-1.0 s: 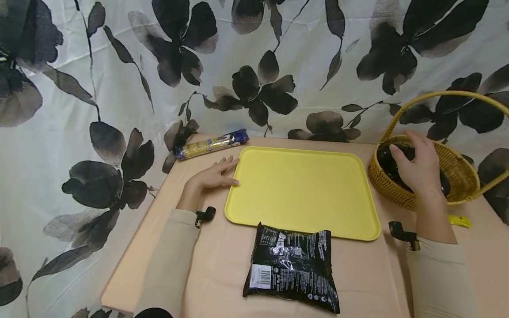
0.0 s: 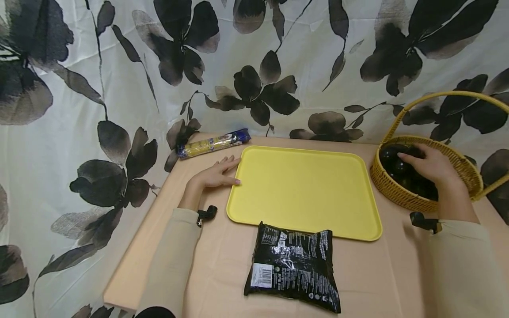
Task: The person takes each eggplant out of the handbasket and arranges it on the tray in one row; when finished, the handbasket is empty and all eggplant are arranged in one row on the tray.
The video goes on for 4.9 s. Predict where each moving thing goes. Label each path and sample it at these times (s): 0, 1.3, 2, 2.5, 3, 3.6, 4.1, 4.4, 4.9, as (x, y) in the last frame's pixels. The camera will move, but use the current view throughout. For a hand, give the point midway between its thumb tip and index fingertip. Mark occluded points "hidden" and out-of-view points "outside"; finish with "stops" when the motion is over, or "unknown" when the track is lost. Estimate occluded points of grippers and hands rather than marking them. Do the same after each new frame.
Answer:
small dark eggplant with green stem: (413, 155) (416, 149) (367, 150) (327, 160) (302, 162) (280, 167) (265, 171) (258, 172) (252, 174)
right hand: (411, 146) (416, 141) (366, 146) (323, 158) (296, 161) (272, 166) (256, 172) (249, 172) (244, 173)

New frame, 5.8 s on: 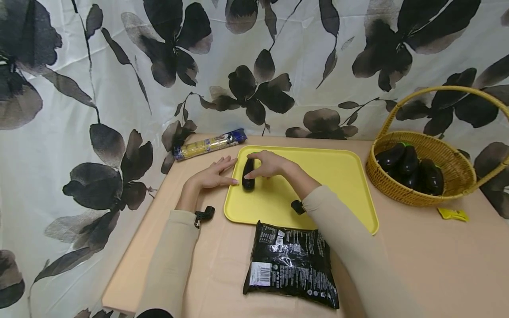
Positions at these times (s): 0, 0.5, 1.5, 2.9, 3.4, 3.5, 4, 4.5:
right hand: (244, 166) (283, 138) (359, 135) (418, 153) (424, 168) (425, 169) (427, 172) (435, 173)

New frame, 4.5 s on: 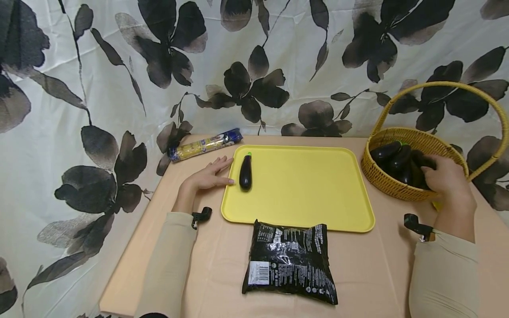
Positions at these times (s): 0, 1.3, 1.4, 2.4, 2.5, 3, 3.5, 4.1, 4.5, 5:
long slender dark eggplant: (423, 163) (410, 145) (406, 145) (366, 140) (359, 142) (325, 142) (296, 151) (282, 158) (274, 168) (269, 170)
right hand: (428, 157) (415, 142) (411, 142) (367, 139) (360, 139) (323, 141) (291, 150) (274, 159) (266, 168) (260, 169)

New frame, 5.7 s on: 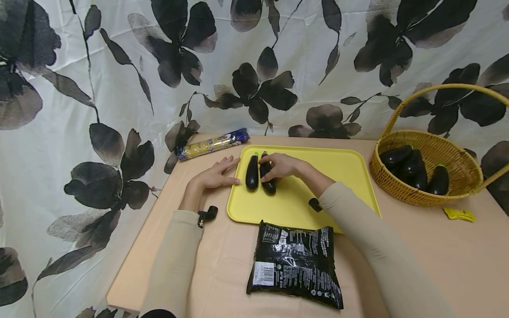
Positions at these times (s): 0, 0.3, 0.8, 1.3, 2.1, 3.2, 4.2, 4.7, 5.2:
right hand: (258, 172) (257, 171) (256, 170) (264, 159) (317, 143) (387, 135) (416, 148) (417, 155) (415, 158)

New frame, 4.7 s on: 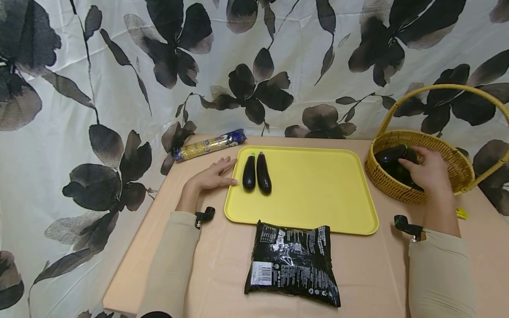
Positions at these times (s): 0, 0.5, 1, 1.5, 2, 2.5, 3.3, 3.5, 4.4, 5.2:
plump dark eggplant with green stem: (407, 161) (408, 160) (408, 157) (408, 155) (409, 144) (385, 144) (353, 146) (350, 147) (317, 153) (297, 161)
right hand: (409, 151) (408, 154) (404, 155) (402, 154) (402, 143) (380, 144) (349, 147) (345, 148) (314, 154) (291, 162)

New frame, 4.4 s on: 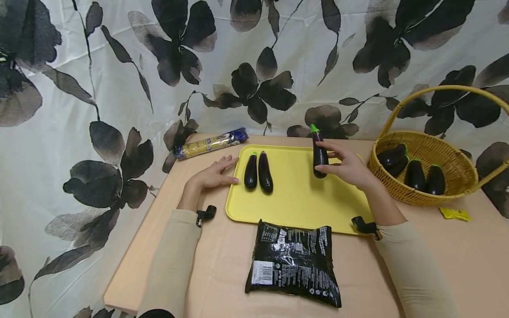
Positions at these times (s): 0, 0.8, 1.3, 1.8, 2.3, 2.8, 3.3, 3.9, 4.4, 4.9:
plump dark eggplant with green stem: (320, 153) (299, 160) (289, 165) (284, 173) (281, 173) stops
right hand: (316, 154) (293, 161) (282, 166) (277, 172) (274, 170) (275, 168) (293, 148) (330, 136) (360, 129) (382, 129)

